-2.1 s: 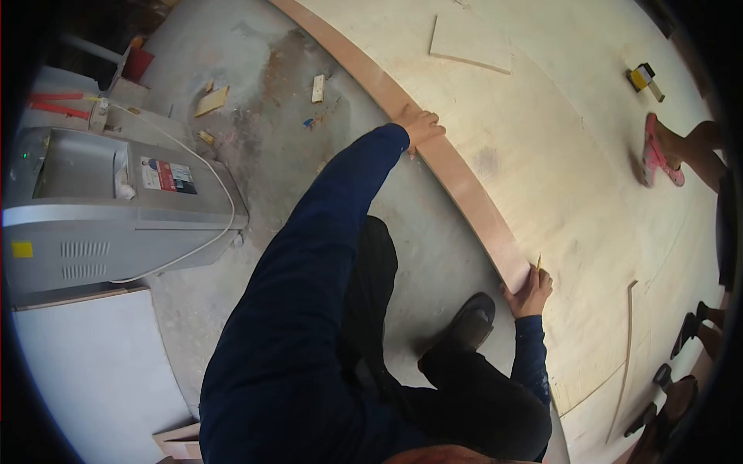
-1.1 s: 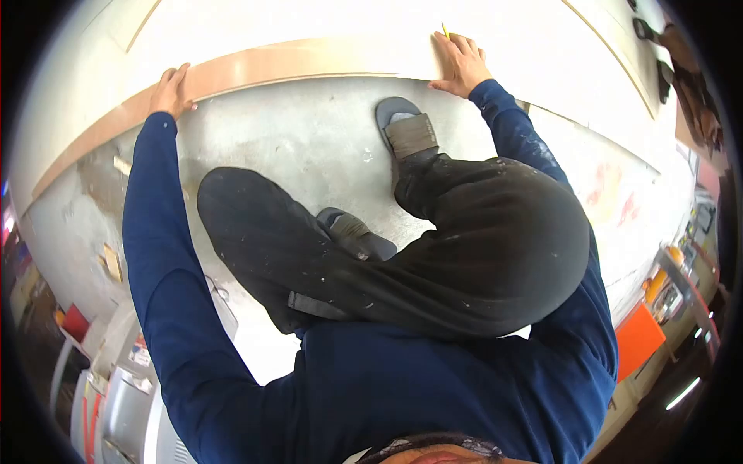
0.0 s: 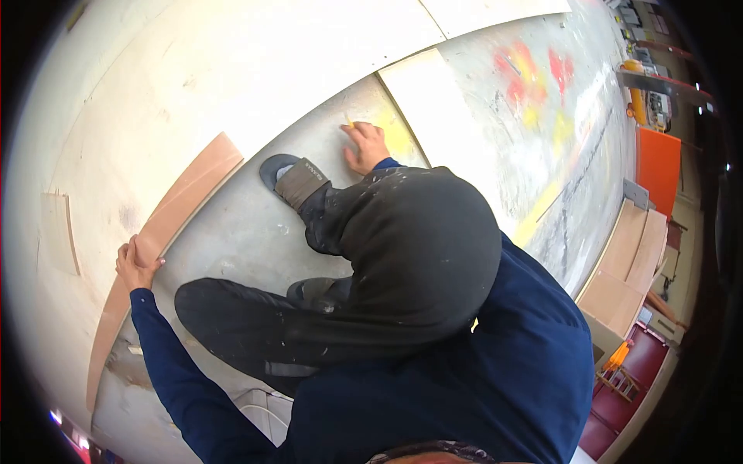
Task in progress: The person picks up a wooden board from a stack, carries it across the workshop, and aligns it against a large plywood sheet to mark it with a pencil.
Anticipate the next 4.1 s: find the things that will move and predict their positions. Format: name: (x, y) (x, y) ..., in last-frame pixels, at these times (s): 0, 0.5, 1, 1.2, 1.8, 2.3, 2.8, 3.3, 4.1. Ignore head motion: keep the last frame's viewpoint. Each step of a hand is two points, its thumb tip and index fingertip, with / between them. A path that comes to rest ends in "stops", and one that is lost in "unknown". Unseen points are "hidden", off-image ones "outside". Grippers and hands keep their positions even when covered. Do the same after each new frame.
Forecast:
long reddish-brown wooden board: (158, 230) (172, 201) (195, 186) (199, 184) (200, 183) (187, 200) (163, 227) (168, 221) (169, 222)
yellow pencil: (349, 121) (291, 59) (321, 50) (324, 48) stops
left hand: (159, 263)/(134, 233) (245, 157)/(213, 113) (199, 217)/(176, 181) (203, 213)/(179, 177) (201, 211)/(179, 179) (203, 218)/(172, 186) (176, 253)/(147, 227) stops
right hand: (348, 148)/(344, 126) (302, 112)/(292, 64) (337, 95)/(323, 59) (342, 94)/(328, 57) (341, 93)/(328, 58) (344, 90)/(322, 57) stops

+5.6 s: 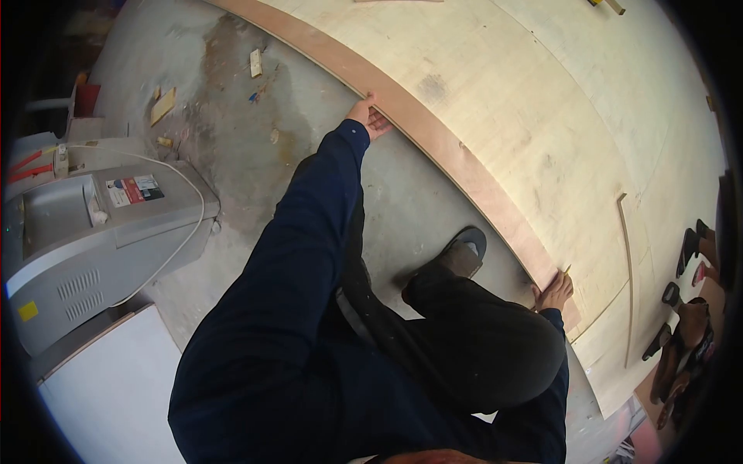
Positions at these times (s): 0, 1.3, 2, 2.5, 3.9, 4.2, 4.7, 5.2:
long reddish-brown wooden board: (430, 133) (466, 167) (467, 170) (426, 125) (426, 127) (426, 126) (424, 127) (430, 131)
yellow pencil: (565, 273) (569, 277) (568, 278) (499, 219) (478, 211) (515, 255) (426, 160) (446, 175)
left hand: (374, 93)/(381, 105) (428, 133)/(404, 80) (431, 138)/(414, 91) (434, 138)/(408, 80) stops
right hand: (534, 286)/(563, 269) (537, 288)/(566, 279) (536, 289)/(566, 278) (506, 237)/(497, 225) (477, 217)/(482, 219) (514, 259)/(519, 257) (426, 170)/(432, 166) (445, 182)/(453, 184)

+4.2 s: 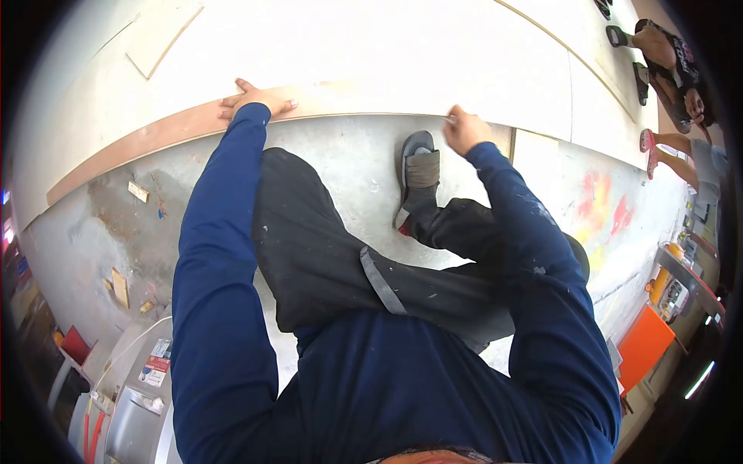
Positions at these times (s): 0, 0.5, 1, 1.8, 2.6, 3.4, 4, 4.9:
long reddish-brown wooden board: (279, 101) (277, 104) (285, 101) (267, 108) (271, 103) (292, 104) (280, 107) (265, 108)
yellow pencil: (447, 118) (301, 125) (328, 118) (389, 59) (197, 107) (191, 132) (189, 145) hidden
left hand: (292, 103)/(236, 80) (291, 102)/(233, 84) (290, 103)/(235, 82) (284, 104)/(230, 93) (248, 98)/(233, 91) (274, 78)/(269, 81) (252, 83)/(235, 83) unknown
right hand: (450, 122)/(452, 116) (308, 132)/(310, 123) (333, 124)/(341, 118) (397, 58)/(390, 57) (196, 104)/(197, 107) (256, 139)/(257, 137) (182, 151)/(182, 147) (139, 163)/(138, 157)

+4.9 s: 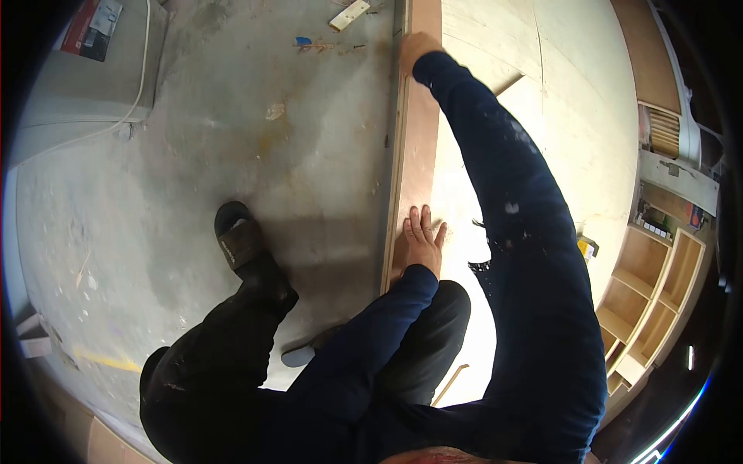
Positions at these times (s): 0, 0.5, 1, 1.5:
long reddish-brown wooden board: (405, 244) (406, 236) (406, 232) (417, 230)
yellow pencil: hidden hidden (454, 238) (542, 284)
right hand: (401, 54)/(408, 52) (409, 42)/(411, 46) (462, 255)/(461, 241) (541, 305)/(542, 285)

